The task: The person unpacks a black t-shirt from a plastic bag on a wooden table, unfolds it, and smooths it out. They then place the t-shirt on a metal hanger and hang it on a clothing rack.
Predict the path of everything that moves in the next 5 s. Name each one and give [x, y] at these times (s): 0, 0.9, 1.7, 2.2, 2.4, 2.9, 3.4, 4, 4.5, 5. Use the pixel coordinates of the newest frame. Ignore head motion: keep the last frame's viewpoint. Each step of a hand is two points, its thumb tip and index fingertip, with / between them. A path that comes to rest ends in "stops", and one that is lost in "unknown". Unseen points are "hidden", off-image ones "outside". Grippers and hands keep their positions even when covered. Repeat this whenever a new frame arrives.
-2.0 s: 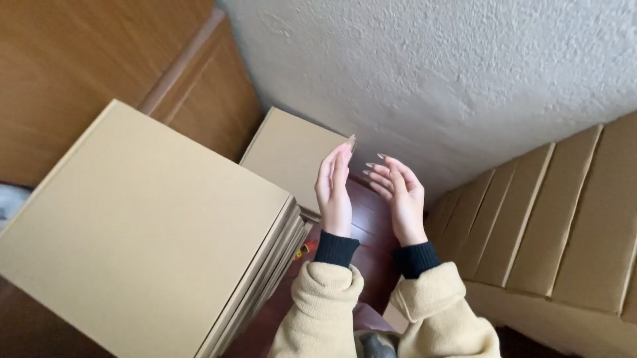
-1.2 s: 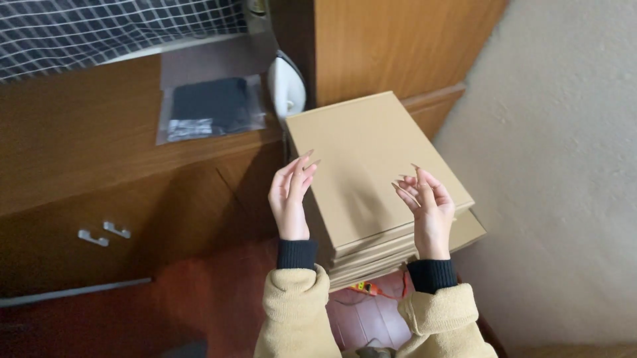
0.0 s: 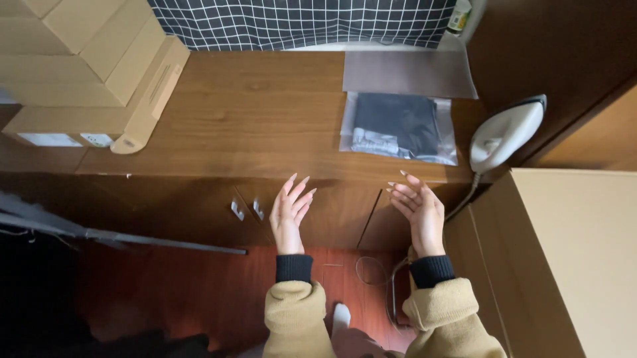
translucent plastic zip bag: [397, 127] [397, 127] [397, 127] [394, 132] [395, 135] [354, 130] [290, 124] [287, 106] stops
folded black printed t-shirt: [395, 126] [395, 126] [395, 126] [396, 132] [395, 135] [352, 130] [288, 124] [284, 106] stops
left hand: [283, 188]/[292, 176] [326, 114]/[322, 121] [339, 112]/[329, 114] [353, 119]/[344, 128] [353, 123]/[346, 132] [311, 123]/[305, 132] [245, 127]/[243, 130] [242, 105]/[240, 110] [231, 96]/[229, 98] [266, 117]/[271, 127]
right hand: [424, 187]/[409, 177] [418, 97]/[414, 113] [450, 120]/[458, 120] [454, 122]/[466, 131] [450, 122]/[461, 134] [402, 118]/[409, 131] [337, 116]/[341, 123] [330, 99]/[335, 106] stops

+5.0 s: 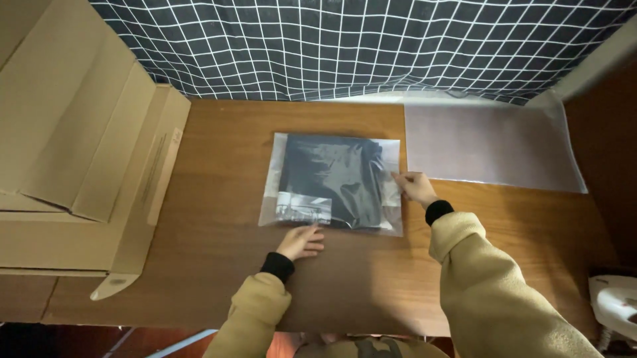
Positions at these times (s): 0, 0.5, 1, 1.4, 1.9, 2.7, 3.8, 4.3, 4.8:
translucent plastic zip bag: [333, 183] [330, 192] [312, 198] [301, 197] [298, 200] [279, 197] [330, 159] [325, 154] [325, 155]
folded black printed t-shirt: [331, 182] [330, 188] [311, 192] [305, 194] [301, 195] [283, 195] [333, 155] [329, 151] [330, 149]
left hand: [316, 226]/[318, 230] [284, 201]/[277, 200] [231, 231]/[220, 220] [229, 267]/[230, 263] [295, 252]/[290, 253] [222, 229]/[223, 231] [270, 167]/[270, 169] [268, 212]/[267, 190] [273, 203]/[280, 200]
right hand: [397, 178]/[396, 184] [369, 236]/[369, 240] [289, 254]/[286, 254] [270, 244]/[264, 250] [363, 155]/[358, 160] [337, 183]/[343, 187] [388, 155]/[392, 158] [389, 194]/[389, 171] [390, 188]/[388, 183]

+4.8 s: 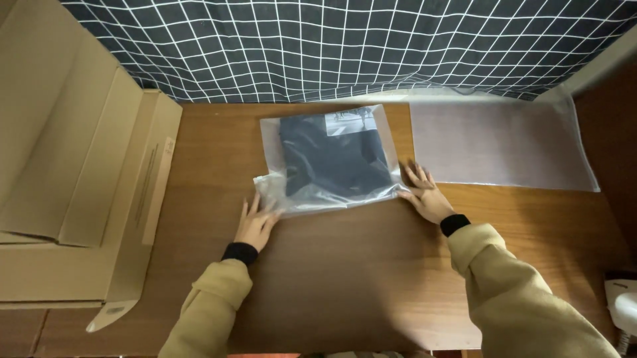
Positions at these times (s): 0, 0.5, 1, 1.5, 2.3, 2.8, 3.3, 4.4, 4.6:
translucent plastic zip bag: [329, 162] [338, 164] [345, 193] [346, 213] [345, 213] [344, 209] stops
left hand: [277, 215]/[283, 211] [267, 174]/[274, 179] [277, 212]/[280, 209] [294, 263]/[291, 260] [281, 298]/[289, 309] [276, 290]/[282, 302] [279, 290]/[282, 300] [268, 286]/[272, 296] [271, 285]/[274, 298]
right hand: [399, 195]/[396, 189] [421, 153]/[417, 168] [430, 192]/[410, 189] [422, 261]/[417, 257] [362, 281]/[350, 273] [276, 300]/[279, 314] [287, 296]/[293, 309] [391, 278]/[393, 291] [406, 277]/[406, 288]

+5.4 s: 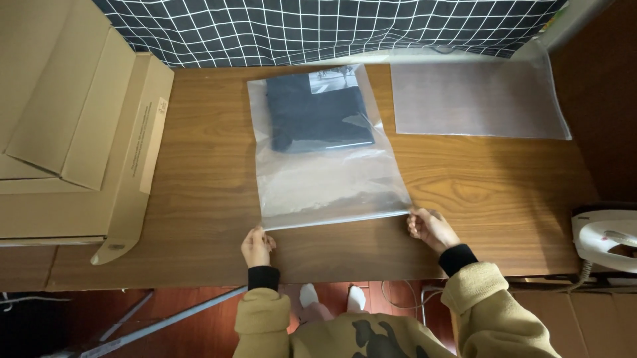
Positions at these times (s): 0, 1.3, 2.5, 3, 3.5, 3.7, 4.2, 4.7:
translucent plastic zip bag: [323, 148] [325, 152] [344, 155] [335, 159] [319, 167] [336, 170] [338, 173] [326, 175]
folded black printed t-shirt: [317, 110] [317, 110] [317, 110] [301, 131] [283, 149] [304, 162] [318, 163] [338, 174]
left hand: [262, 229]/[264, 240] [314, 219]/[309, 216] [310, 198]/[306, 203] [324, 217]/[324, 220] [300, 195]/[300, 207] [257, 163]/[252, 166] [247, 153]/[241, 155] [230, 151]/[230, 153]
right hand: [410, 208]/[411, 219] [382, 210]/[374, 229] [366, 147]/[360, 147] [335, 138]/[339, 143] [313, 153]/[323, 156] [340, 163]/[350, 167] [350, 143]/[349, 153] [364, 159]/[373, 161]

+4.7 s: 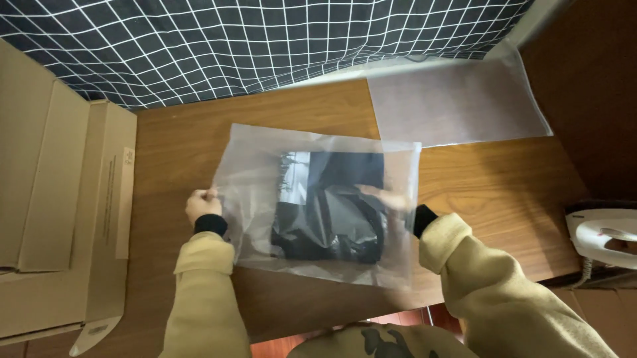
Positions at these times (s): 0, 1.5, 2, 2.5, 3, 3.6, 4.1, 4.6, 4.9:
translucent plastic zip bag: [317, 205] [301, 203] [298, 202] [275, 187] [241, 196] [242, 207] [249, 212] stops
folded black printed t-shirt: [329, 206] [481, 211] stops
left hand: [211, 193]/[210, 195] [217, 195]/[194, 183] [306, 252]/[276, 219] [263, 239]/[239, 198] [211, 232]/[173, 211] [343, 247]/[347, 253] [347, 227]/[356, 231] [346, 230]/[351, 240] [343, 234]/[348, 243]
right hand: [354, 186]/[363, 184] [467, 167]/[471, 157] [391, 192]/[391, 184] [387, 172]/[395, 163] [344, 191]/[351, 186] [348, 219]/[346, 214] [350, 220]/[357, 222] [354, 232]/[356, 244] [352, 235]/[354, 246]

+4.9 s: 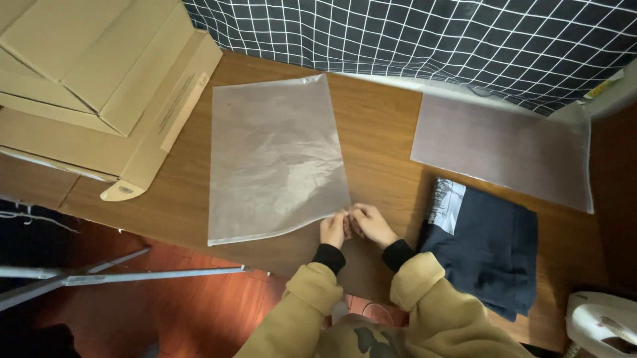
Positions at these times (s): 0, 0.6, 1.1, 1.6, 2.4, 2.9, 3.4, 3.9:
translucent plastic zip bag: [277, 158] [283, 157] [298, 152] [304, 149] [304, 158] [312, 146] stops
left hand: [347, 215]/[348, 224] [313, 215]/[313, 223] [264, 227]/[265, 234] [255, 228]/[258, 234] [321, 255]/[325, 265] [322, 207]/[325, 214] [327, 185]/[333, 167] [304, 182]/[304, 162]
right hand: [353, 212]/[350, 221] [366, 206]/[359, 215] [388, 198]/[383, 208] [395, 189]/[387, 199] [352, 193]/[354, 191] [383, 151]/[386, 149] [348, 175]/[350, 159] [336, 180]/[342, 159]

